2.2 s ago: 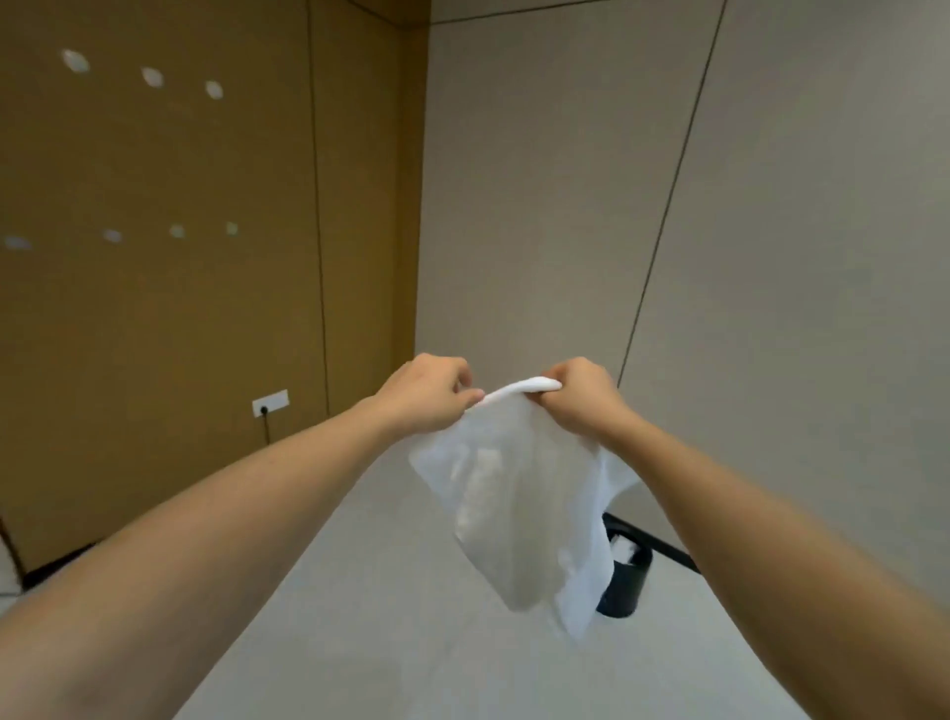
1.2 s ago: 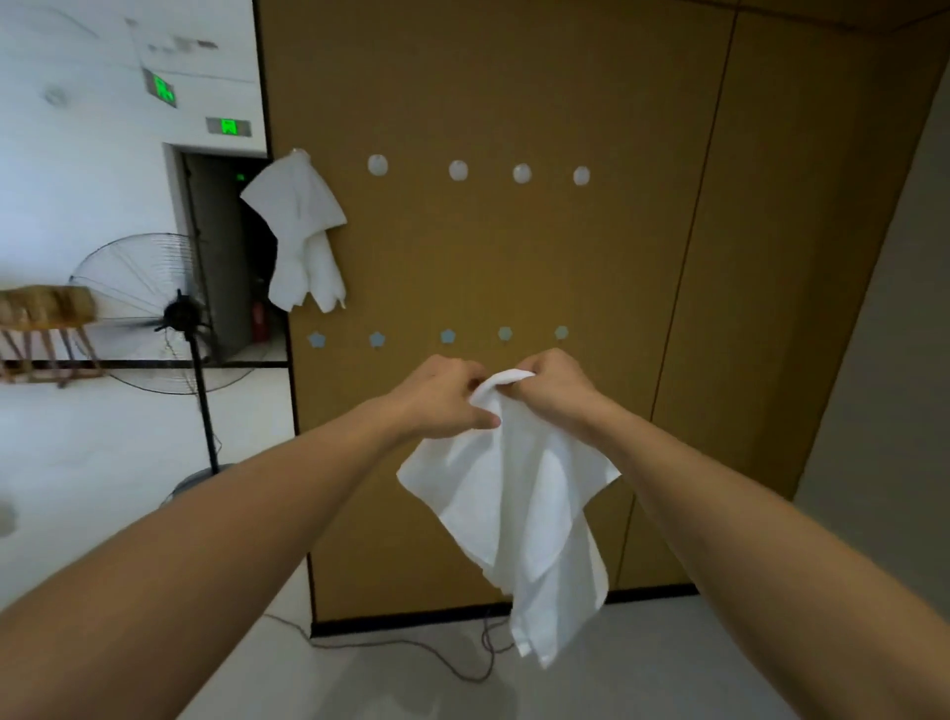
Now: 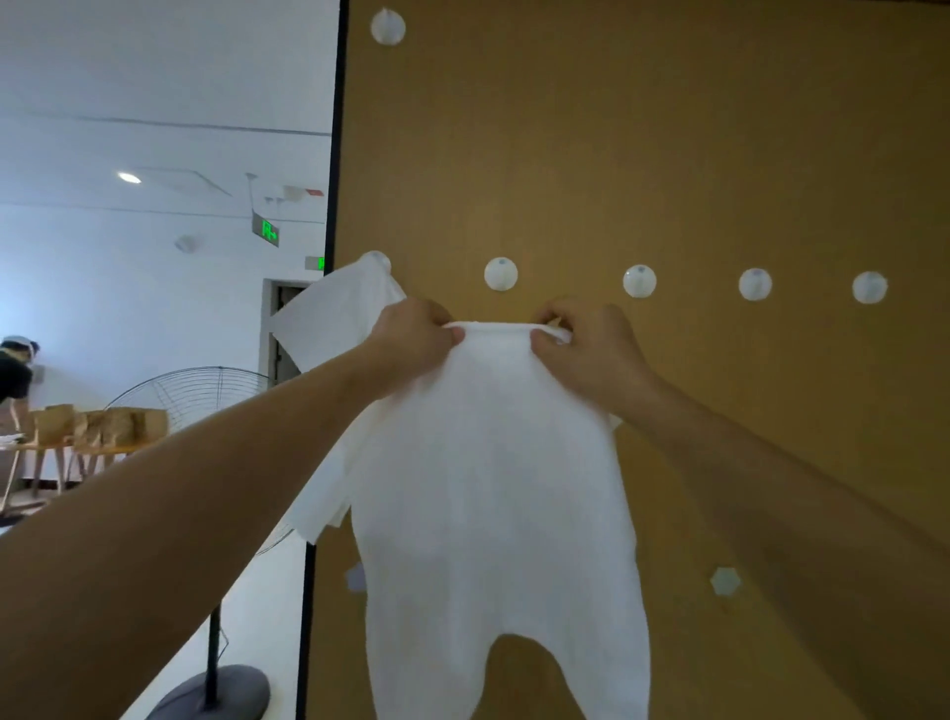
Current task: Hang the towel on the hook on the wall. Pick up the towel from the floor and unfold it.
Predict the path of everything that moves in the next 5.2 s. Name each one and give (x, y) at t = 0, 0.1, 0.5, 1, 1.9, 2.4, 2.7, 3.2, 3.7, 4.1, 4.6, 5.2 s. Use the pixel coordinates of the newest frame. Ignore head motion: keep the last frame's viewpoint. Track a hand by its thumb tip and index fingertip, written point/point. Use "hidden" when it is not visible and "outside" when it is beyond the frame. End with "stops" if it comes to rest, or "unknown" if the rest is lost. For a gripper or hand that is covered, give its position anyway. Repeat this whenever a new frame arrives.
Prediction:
white towel: (497, 497) (500, 452) (491, 395) (481, 438) (461, 357) (461, 357) hidden hidden hidden hidden hidden hidden
left hand: (460, 325)/(455, 343) (476, 298)/(474, 304) (476, 252)/(493, 247) (491, 300)/(493, 311) (505, 409)/(509, 376) unknown
right hand: (538, 332)/(533, 332) (549, 307)/(542, 297) (538, 266)/(520, 261) (506, 302)/(496, 320) (541, 462)/(566, 428) unknown

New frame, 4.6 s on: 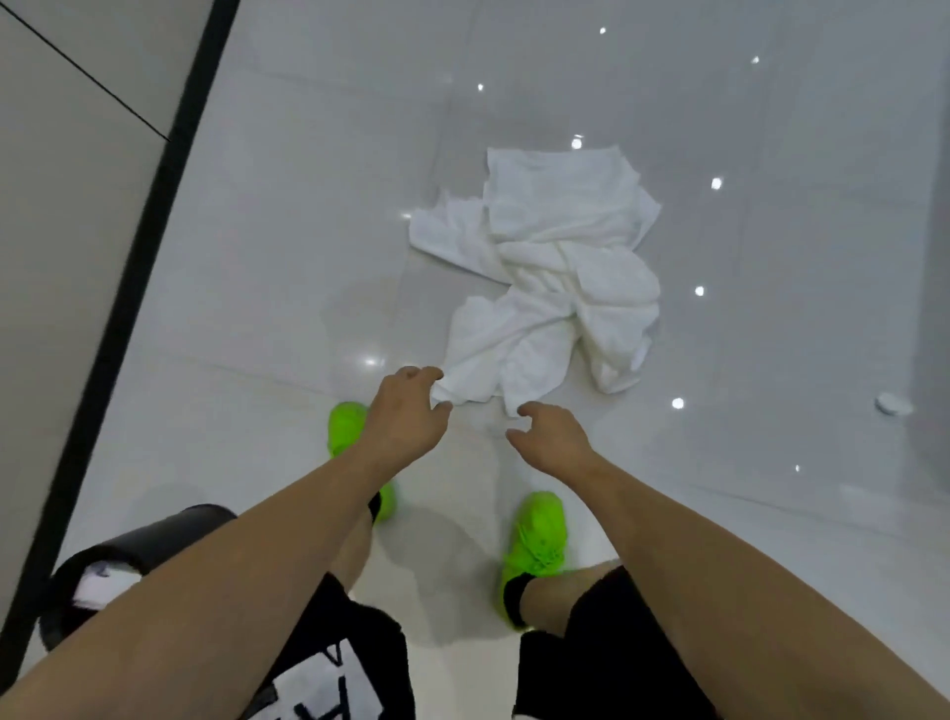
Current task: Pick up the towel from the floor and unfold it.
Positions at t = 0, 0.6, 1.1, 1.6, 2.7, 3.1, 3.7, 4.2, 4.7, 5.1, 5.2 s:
white towel: (505, 349) (506, 347) (508, 321) outside hidden hidden hidden hidden hidden outside outside
left hand: (446, 403)/(436, 374) (446, 369)/(441, 358) (483, 326)/(482, 302) unknown
right hand: (508, 432)/(522, 409) (478, 388)/(482, 390) (521, 318)/(533, 306) unknown

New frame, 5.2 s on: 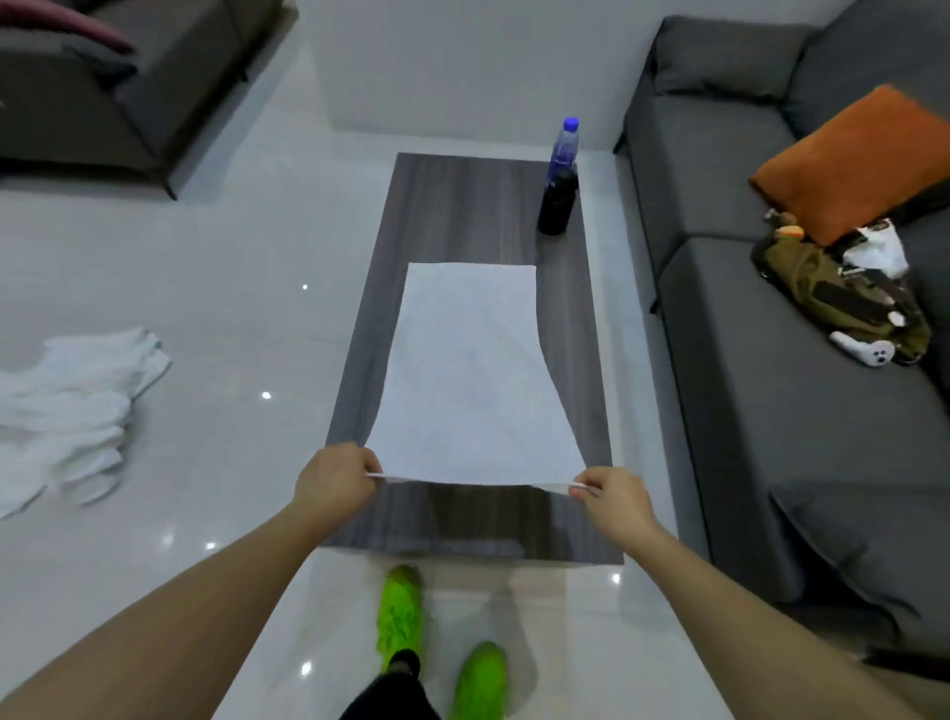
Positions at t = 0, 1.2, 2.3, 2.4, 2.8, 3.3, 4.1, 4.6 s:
white towel: (472, 379) (458, 449) (456, 296) (461, 261) (464, 316) (461, 437) (461, 425) (463, 438)
left hand: (372, 477)/(381, 482) (376, 390)/(378, 398) (398, 247)/(378, 248) (395, 222)/(375, 226) (383, 362)/(377, 361) (410, 511)/(384, 506) (416, 377)/(394, 354) (442, 371)/(441, 366)
right hand: (570, 487)/(571, 495) (516, 382)/(515, 381) (552, 272)/(550, 269) (561, 246)/(555, 243) (557, 366)/(544, 362) (522, 523)/(535, 505) (494, 376)/(507, 355) (467, 370)/(473, 367)

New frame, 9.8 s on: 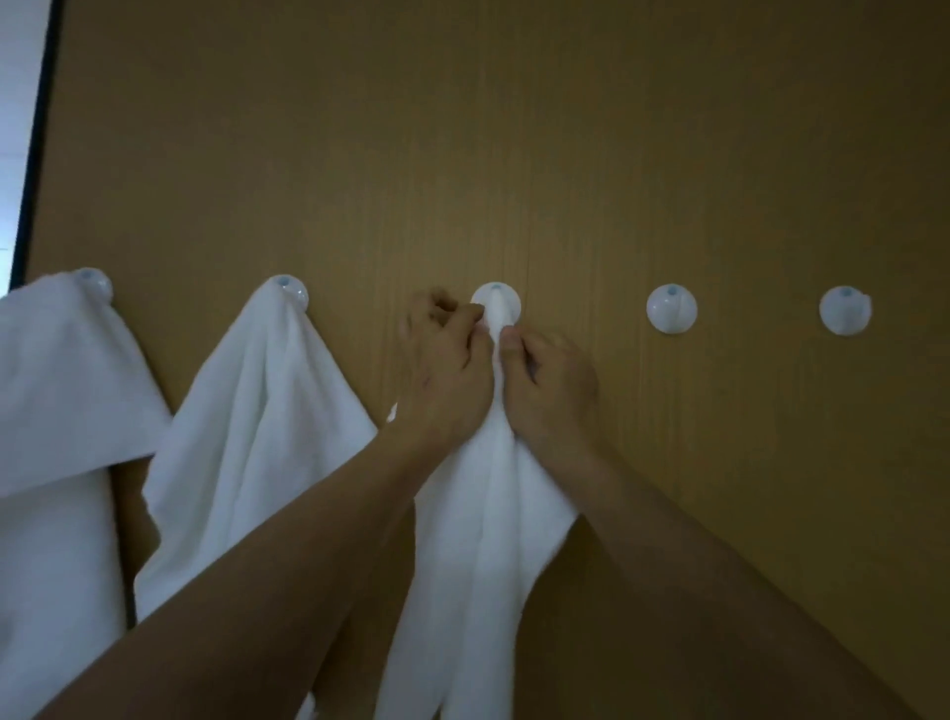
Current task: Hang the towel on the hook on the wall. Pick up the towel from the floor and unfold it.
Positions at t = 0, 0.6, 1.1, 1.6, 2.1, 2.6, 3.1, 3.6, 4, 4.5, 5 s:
white towel: (478, 512) (470, 548) (420, 492) (420, 492) hidden hidden hidden hidden hidden hidden hidden
left hand: (475, 320)/(481, 326) (485, 457)/(453, 401) (457, 706)/(462, 575) unknown
right hand: (511, 330)/(509, 374) (492, 485)/(518, 443) outside/(619, 663) unknown

